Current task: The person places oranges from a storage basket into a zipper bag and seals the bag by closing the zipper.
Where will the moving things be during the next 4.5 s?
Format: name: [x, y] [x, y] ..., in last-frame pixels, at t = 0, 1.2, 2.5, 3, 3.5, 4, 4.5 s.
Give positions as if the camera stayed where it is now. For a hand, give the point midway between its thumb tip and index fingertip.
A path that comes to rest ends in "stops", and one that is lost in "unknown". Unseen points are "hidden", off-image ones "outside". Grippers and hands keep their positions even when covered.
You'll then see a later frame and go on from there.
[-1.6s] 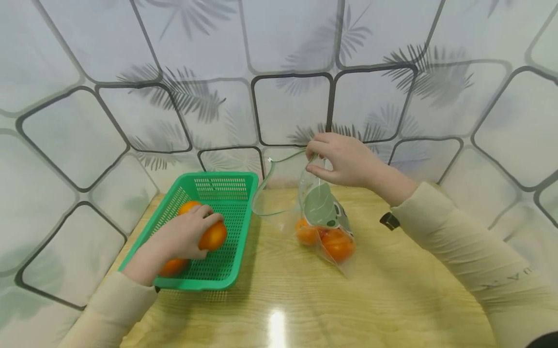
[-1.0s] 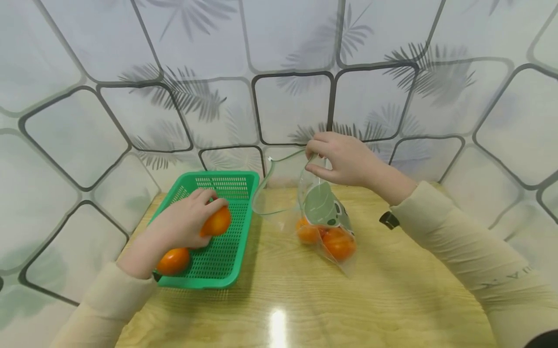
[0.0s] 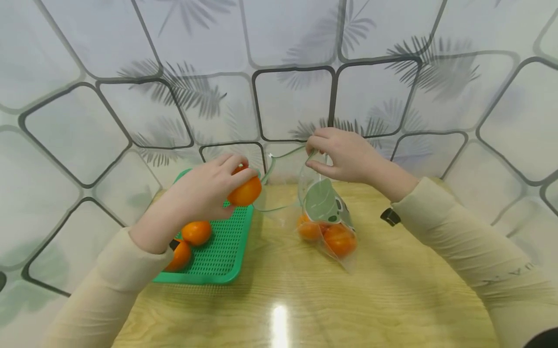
orange: [245, 189] [272, 182] [274, 194] [295, 208] stops
left hand: [244, 191] [273, 185] [275, 196] [272, 197] [262, 194] [246, 191] [232, 191]

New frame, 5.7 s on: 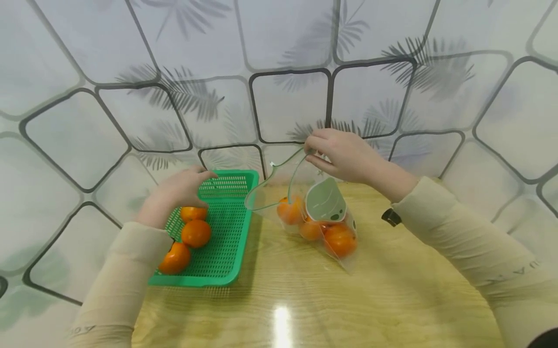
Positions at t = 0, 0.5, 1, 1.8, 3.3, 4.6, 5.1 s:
orange: [194, 212] [194, 212] [194, 212] [196, 211] [197, 209] [212, 189] [221, 183]
left hand: [213, 192] [209, 192] [205, 195] [205, 204] [203, 208] [216, 190] [226, 184]

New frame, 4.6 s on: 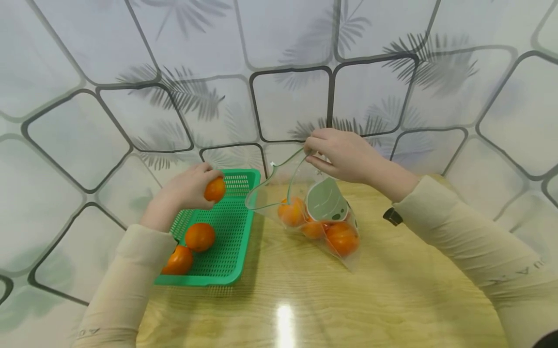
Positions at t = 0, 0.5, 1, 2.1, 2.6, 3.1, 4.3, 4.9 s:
orange: [214, 189] [222, 183] [236, 178] [269, 181] [276, 182] [281, 189] [273, 203] [273, 203]
left hand: [218, 189] [227, 184] [241, 179] [272, 187] [280, 186] [284, 189] [252, 195] [234, 203]

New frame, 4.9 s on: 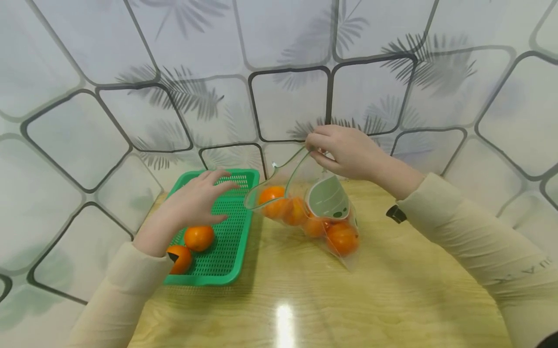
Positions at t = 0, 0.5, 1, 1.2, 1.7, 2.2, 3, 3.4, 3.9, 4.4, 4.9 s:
orange: [199, 237] [199, 237] [199, 237] [199, 237] [199, 237] [199, 237] [201, 237] [201, 235] [207, 223] [211, 206] [219, 195]
left hand: [232, 202] [223, 209] [212, 215] [209, 218] [206, 222] [208, 226] [207, 233] [206, 232] [211, 224] [215, 208] [223, 197]

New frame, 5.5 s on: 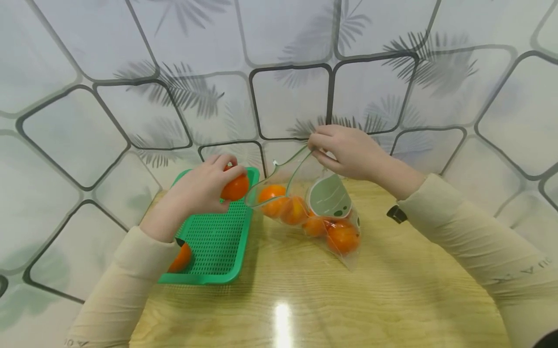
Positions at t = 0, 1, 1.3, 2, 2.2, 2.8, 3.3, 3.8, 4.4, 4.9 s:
orange: [234, 184] [259, 174] [267, 173] [279, 179] [283, 180] [290, 180] hidden hidden hidden hidden
left hand: [236, 188] [261, 178] [269, 180] [283, 185] [285, 186] [284, 180] [279, 182] [267, 188] [250, 198] [239, 206]

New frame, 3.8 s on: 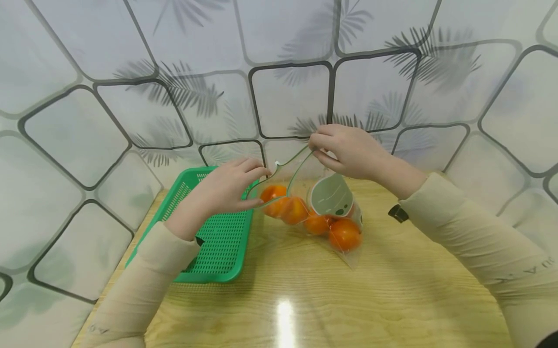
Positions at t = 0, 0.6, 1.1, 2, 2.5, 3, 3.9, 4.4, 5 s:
left hand: [267, 188] [250, 197] [239, 205] [210, 221] [199, 231] [190, 243] [187, 255] [187, 255] [186, 250]

